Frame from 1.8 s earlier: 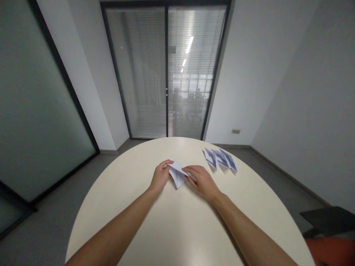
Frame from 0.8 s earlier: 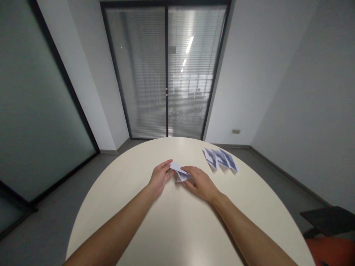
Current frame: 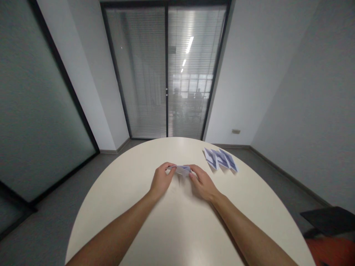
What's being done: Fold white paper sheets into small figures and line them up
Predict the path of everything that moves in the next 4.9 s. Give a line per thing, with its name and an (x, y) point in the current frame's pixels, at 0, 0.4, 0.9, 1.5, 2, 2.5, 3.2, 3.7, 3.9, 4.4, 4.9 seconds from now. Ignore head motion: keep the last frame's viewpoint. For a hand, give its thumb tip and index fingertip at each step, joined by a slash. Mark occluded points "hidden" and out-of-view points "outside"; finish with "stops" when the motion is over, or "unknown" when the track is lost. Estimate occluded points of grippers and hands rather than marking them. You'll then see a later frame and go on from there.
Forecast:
white folded paper boat: (182, 171) (183, 171) (181, 178) (184, 182) stops
left hand: (175, 168)/(177, 167) (178, 169)/(180, 169) (178, 167)/(176, 163) (179, 178)/(184, 169) (182, 188)/(188, 180) (180, 184)/(180, 176) (180, 183)/(181, 176) (180, 186)/(184, 176) (181, 186)/(185, 177) (180, 188)/(188, 181) (179, 183)/(183, 177)
right hand: (189, 173)/(184, 169) (190, 170)/(187, 169) (189, 169)/(191, 175) (189, 171)/(193, 178) (189, 176)/(184, 170) (186, 184)/(182, 183) (183, 189)/(182, 174) (185, 187)/(180, 173) (185, 185)/(182, 173) (187, 184)/(183, 172) (188, 179)/(183, 175)

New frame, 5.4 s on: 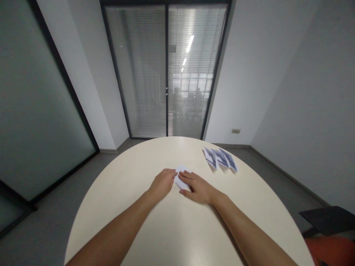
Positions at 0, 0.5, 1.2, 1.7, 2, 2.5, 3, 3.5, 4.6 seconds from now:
white folded paper boat: (181, 179) (181, 178) (181, 178) (182, 182) (182, 183) (181, 184) (180, 185) (182, 186) (183, 183)
left hand: (173, 177)/(178, 174) (181, 185)/(186, 182) (180, 179)/(183, 179) (177, 175)/(179, 175) (176, 175)/(177, 174) (173, 175)/(174, 176) (173, 176)/(175, 172) (179, 180)/(178, 178) (178, 181)/(179, 169)
right hand: (182, 192)/(177, 176) (183, 187)/(178, 175) (183, 183)/(177, 179) (188, 175)/(186, 177) (189, 176)/(184, 172) (189, 179)/(182, 170) (187, 179)/(179, 174) (185, 179)/(180, 177) (189, 169)/(188, 171)

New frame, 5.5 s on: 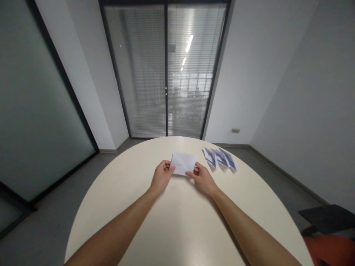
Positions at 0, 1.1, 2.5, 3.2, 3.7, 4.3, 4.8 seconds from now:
white folded paper boat: (183, 164) (181, 176) (181, 175) (181, 177) (181, 180) stops
left hand: (175, 167)/(173, 165) (172, 181)/(177, 180) (174, 179)/(183, 175) (179, 183)/(183, 177) (180, 184)/(183, 178) (179, 185)/(179, 172) (179, 185)/(180, 173)
right hand: (186, 172)/(186, 164) (194, 180)/(184, 179) (190, 177)/(183, 174) (187, 181)/(181, 178) (186, 184)/(182, 181) (180, 189)/(182, 173) (183, 186)/(180, 174)

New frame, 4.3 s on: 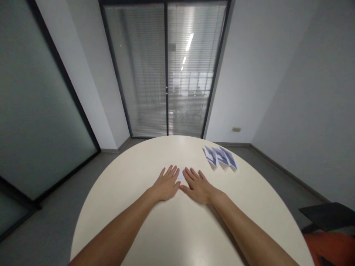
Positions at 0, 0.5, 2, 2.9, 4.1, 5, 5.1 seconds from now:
white folded paper boat: (181, 178) (181, 177) (183, 174) (182, 176) (182, 170) (186, 176) (187, 177)
left hand: (180, 183)/(179, 170) (180, 182)/(181, 171) (178, 173)/(181, 170) (173, 174)/(179, 171) (179, 174)/(180, 162) (186, 183)/(184, 167) (188, 187)/(186, 172)
right hand: (181, 186)/(183, 171) (184, 183)/(180, 171) (187, 173)/(184, 169) (188, 174)/(182, 170) (185, 179)/(182, 160) (188, 169)/(187, 169) (189, 169)/(188, 167)

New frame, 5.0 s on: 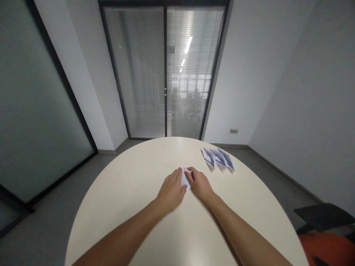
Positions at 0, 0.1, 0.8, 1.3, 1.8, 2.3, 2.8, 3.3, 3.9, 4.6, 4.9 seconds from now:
white folded paper boat: (185, 179) (185, 179) (182, 180) (182, 178) (181, 173) (180, 175) (179, 175) (176, 170) (173, 167) (177, 168) (176, 172)
left hand: (184, 185)/(183, 169) (187, 189)/(185, 174) (184, 187)/(181, 175) (183, 185)/(180, 173) (176, 172)/(179, 166) (177, 170)/(180, 171) (174, 168)/(176, 168) (163, 163)/(164, 163) (155, 161)/(156, 161) (173, 167)/(169, 162) (171, 168)/(163, 154)
right hand: (186, 172)/(185, 171) (187, 171)/(186, 169) (184, 183)/(180, 172) (184, 184)/(181, 170) (186, 176)/(182, 162) (185, 173)/(181, 168) (188, 171)/(186, 169) (191, 168)/(191, 163) (193, 167)/(188, 163) (185, 171)/(186, 162) (185, 171)/(182, 172)

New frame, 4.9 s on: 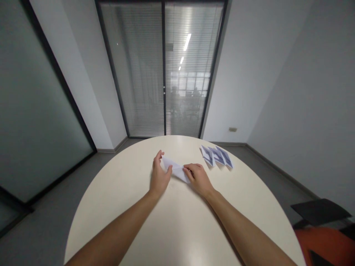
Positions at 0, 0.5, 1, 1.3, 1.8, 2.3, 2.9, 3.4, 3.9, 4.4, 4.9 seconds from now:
white folded paper boat: (176, 170) (179, 177) (177, 176) (178, 176) (177, 174) (177, 174) (177, 171) (178, 163) (193, 159) (199, 156) (200, 154)
left hand: (170, 166)/(162, 152) (179, 180)/(182, 174) (177, 181)/(175, 169) (176, 182)/(176, 170) (175, 178)/(173, 168) (172, 175)/(166, 166) (165, 174)/(164, 163) (166, 174)/(163, 165) (167, 174)/(164, 166) stops
right hand: (184, 168)/(182, 169) (185, 173)/(182, 172) (179, 184)/(176, 171) (181, 181)/(178, 170) (184, 176)/(180, 175) (183, 179)/(184, 171) (187, 176)/(185, 169) (194, 169)/(191, 168) (200, 169)/(195, 164) (204, 169)/(197, 161) (204, 166)/(200, 161)

